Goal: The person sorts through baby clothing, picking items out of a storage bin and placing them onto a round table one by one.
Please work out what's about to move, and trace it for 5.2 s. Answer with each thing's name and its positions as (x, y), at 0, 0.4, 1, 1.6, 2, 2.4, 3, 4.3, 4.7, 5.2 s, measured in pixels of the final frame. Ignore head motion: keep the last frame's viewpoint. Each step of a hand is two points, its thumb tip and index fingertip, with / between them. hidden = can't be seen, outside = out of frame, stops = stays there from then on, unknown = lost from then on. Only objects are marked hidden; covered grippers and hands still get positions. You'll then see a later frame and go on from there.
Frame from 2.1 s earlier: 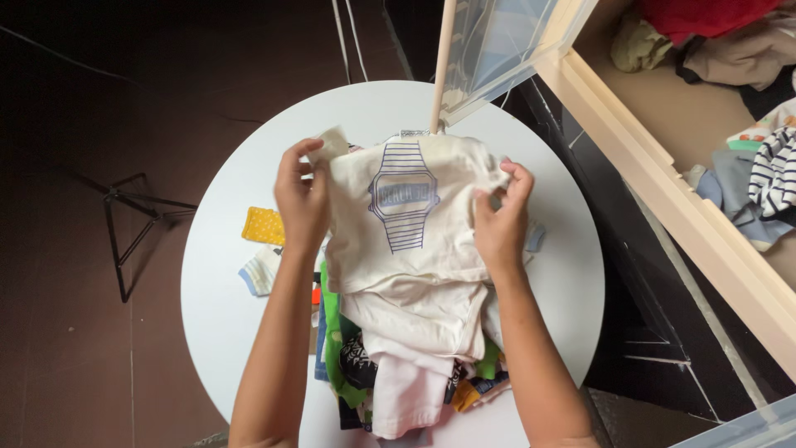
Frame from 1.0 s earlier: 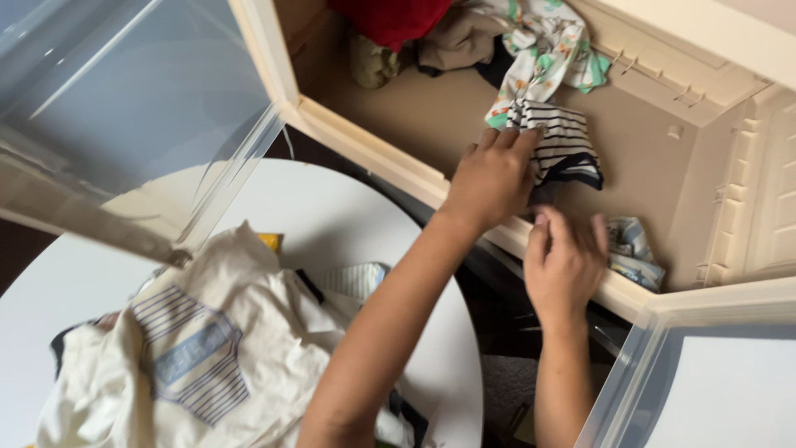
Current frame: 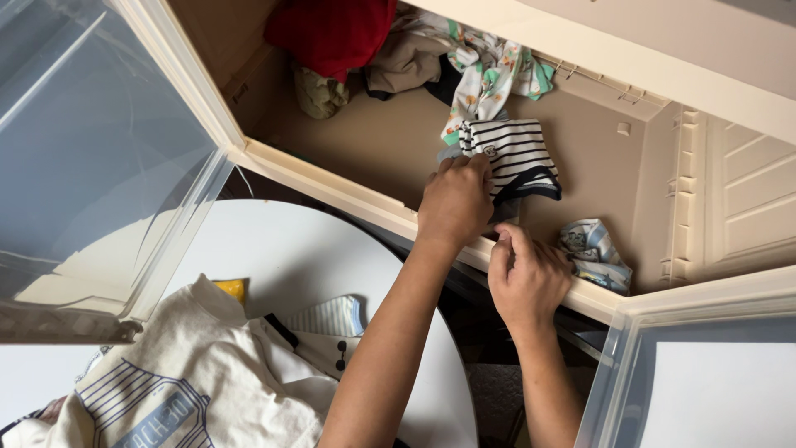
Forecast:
black-and-white striped baby shirt: (512, 158) (522, 156) (518, 161) (410, 253) (199, 437) (240, 433) (143, 394) (191, 384) stops
gray baby shorts: (450, 154) (450, 154) (450, 154) (450, 154) (450, 154) (450, 154) (450, 154) (450, 154) (450, 154) (482, 165)
left hand: (483, 186)/(483, 181) (496, 177)/(493, 172) (482, 166)/(477, 164) (348, 252)/(334, 239) (192, 435)/(161, 393) outside (4, 418)/outside outside (359, 252)/(356, 240) (468, 197)/(456, 159)
right hand: (506, 234)/(503, 228) (520, 225)/(542, 196) (513, 222)/(529, 199) (419, 261)/(428, 240) (243, 447)/(274, 332) (249, 328)/(254, 307) (173, 308)/(151, 283) (339, 338)/(335, 312) (446, 247)/(443, 239) (505, 221)/(503, 212)

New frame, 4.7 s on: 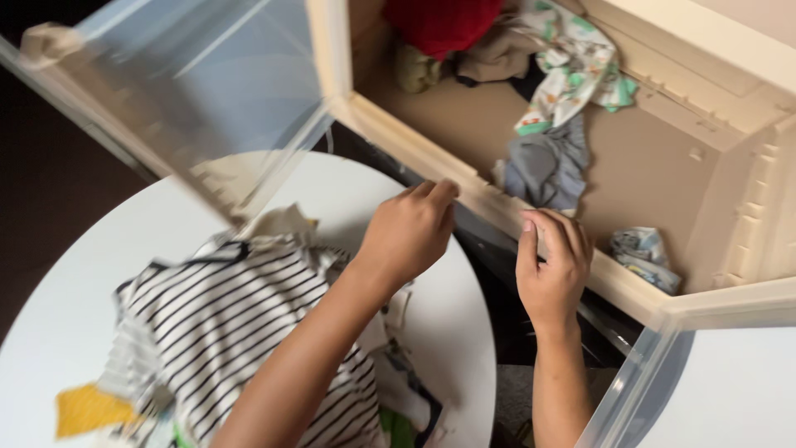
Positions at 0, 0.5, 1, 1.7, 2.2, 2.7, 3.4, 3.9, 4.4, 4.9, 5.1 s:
gray baby shorts: (550, 164) (568, 159) (574, 160) (579, 182) (592, 175) (583, 170) (583, 170) (583, 170) (584, 195) (563, 186) (550, 212)
red bodysuit with white trim: (442, 22) (442, 22) (442, 22) (442, 22) (442, 22) (442, 22) (533, 127) (539, 152) (517, 159) stops
left hand: (447, 211)/(446, 200) (543, 192)/(537, 156) (541, 196)/(540, 148) (528, 197)/(565, 188) (540, 193)/(541, 192) (506, 128)/(492, 112) (548, 189)/(544, 167) (532, 137)/(542, 140) (552, 209)/(568, 194) (545, 181)/(556, 167) (535, 202)/(549, 188)
right hand: (527, 222)/(526, 214) (577, 218)/(575, 211) (576, 227)/(570, 214) (574, 223)/(611, 190) (570, 216)/(591, 205) (569, 221)/(576, 215) (568, 218)/(578, 199) (572, 216)/(608, 190) (574, 223)/(606, 210) (563, 220)/(623, 185) (567, 223)/(596, 197)

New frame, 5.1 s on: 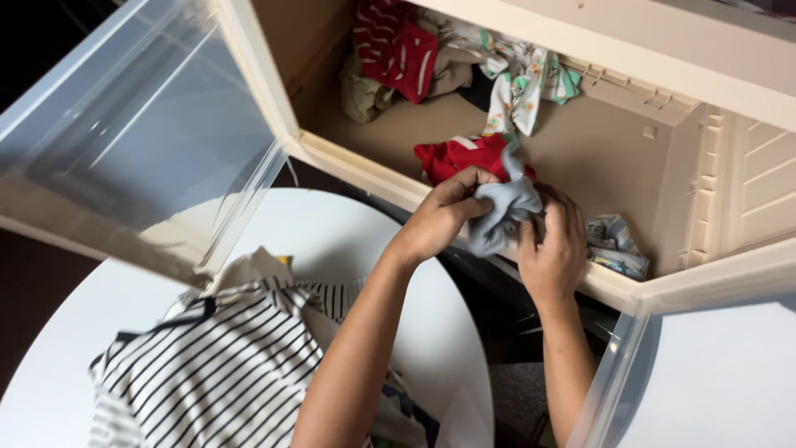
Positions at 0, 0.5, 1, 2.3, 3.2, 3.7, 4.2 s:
gray baby shorts: (504, 212) (426, 257) (388, 304) (255, 385) stops
red bodysuit with white trim: (463, 158) (463, 158) (463, 158) (463, 158) (509, 151) (536, 171) (529, 181)
left hand: (489, 203)/(501, 186) (408, 289)/(416, 254) (382, 307)/(389, 308) (408, 220)/(409, 195) (490, 175)/(489, 145) (538, 209)/(535, 175) (531, 197)/(514, 190)
right hand: (526, 217)/(547, 188) (464, 292)/(460, 247) (412, 307)/(402, 281) (495, 218)/(494, 206) (554, 206)/(590, 176) (545, 223)/(549, 230) (543, 223)/(546, 216)

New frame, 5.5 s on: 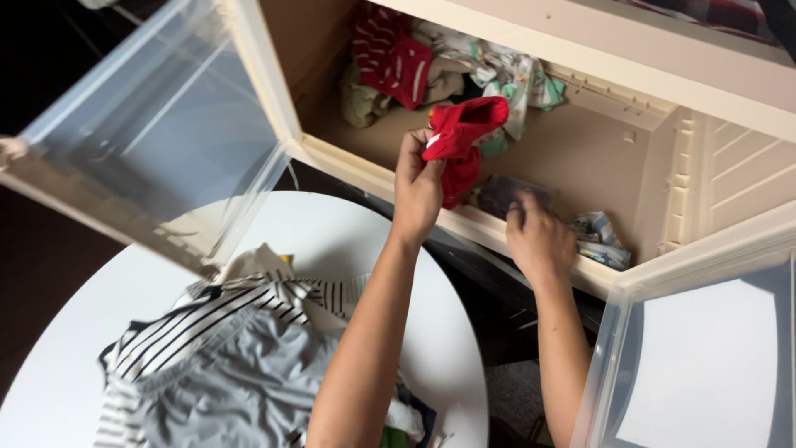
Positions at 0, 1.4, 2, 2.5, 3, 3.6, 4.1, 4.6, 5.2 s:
red bodysuit with white trim: (460, 143) outside (285, 437) (193, 403) (214, 389) (239, 374) (200, 362) stops
left hand: (440, 145)/(442, 136) (204, 381)/(232, 384) outside/(243, 445) (96, 378)/(92, 386) (105, 330)/(96, 332) (229, 338)/(181, 319) (323, 282)/(321, 249) (478, 205)/(467, 182) (473, 197)/(472, 182)
right hand: (516, 207)/(520, 192) (300, 386)/(295, 330) (320, 328)/(318, 329) (248, 262)/(270, 278) (264, 253)/(276, 219) (265, 378)/(255, 328) (403, 276)/(399, 259) (490, 232)/(494, 225) (493, 218)/(498, 228)

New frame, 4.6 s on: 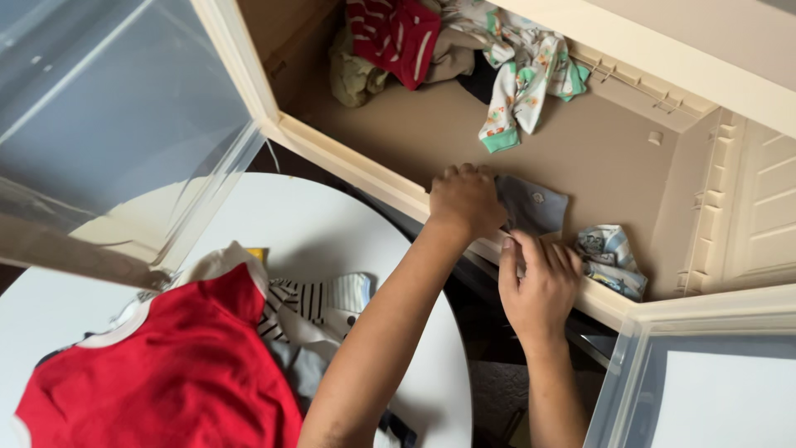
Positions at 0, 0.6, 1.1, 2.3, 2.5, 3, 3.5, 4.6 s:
light blue bodysuit: (529, 205) (529, 202) (531, 201) (420, 204) (429, 321) (307, 400) outside (176, 394)
left hand: (495, 207)/(483, 180) (490, 198)/(490, 180) (490, 199)/(492, 192) (400, 244)/(416, 209) (373, 359)/(397, 315) (235, 425)/(232, 408) outside (198, 353)/(144, 329)
right hand: (509, 242)/(514, 234) (513, 227)/(517, 237) (514, 229)/(516, 239) (455, 269)/(440, 246) (470, 298)/(431, 256) (364, 311)/(379, 277) (306, 408)/(295, 313) (240, 338)/(244, 304)

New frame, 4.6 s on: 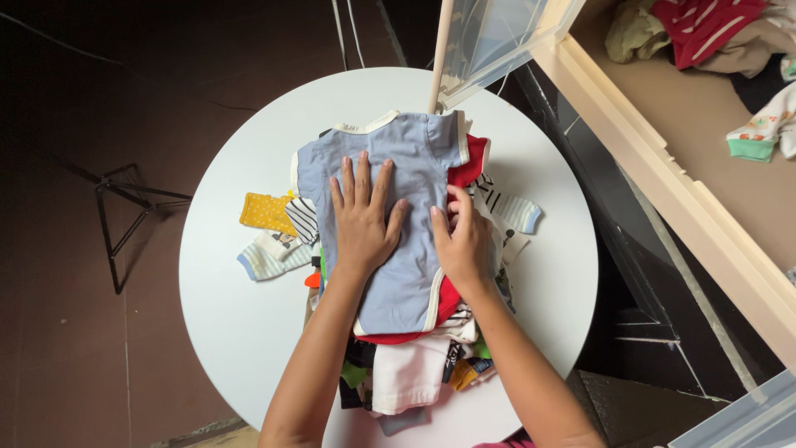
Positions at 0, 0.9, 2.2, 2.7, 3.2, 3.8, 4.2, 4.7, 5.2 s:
small blue-and-white striped garment: outside outside (780, 177) (789, 251) outside outside outside outside (756, 286)
left hand: (404, 203)/(387, 162) (531, 200)/(557, 176) (781, 174)/(777, 176) (760, 196)/(788, 180) outside outside outside (791, 256)/outside (718, 253)/(740, 234)
right hand: (434, 211)/(450, 188) (612, 220)/(609, 214) (773, 268)/outside (781, 294)/outside outside outside outside (778, 340)/outside (781, 272)/(783, 271)

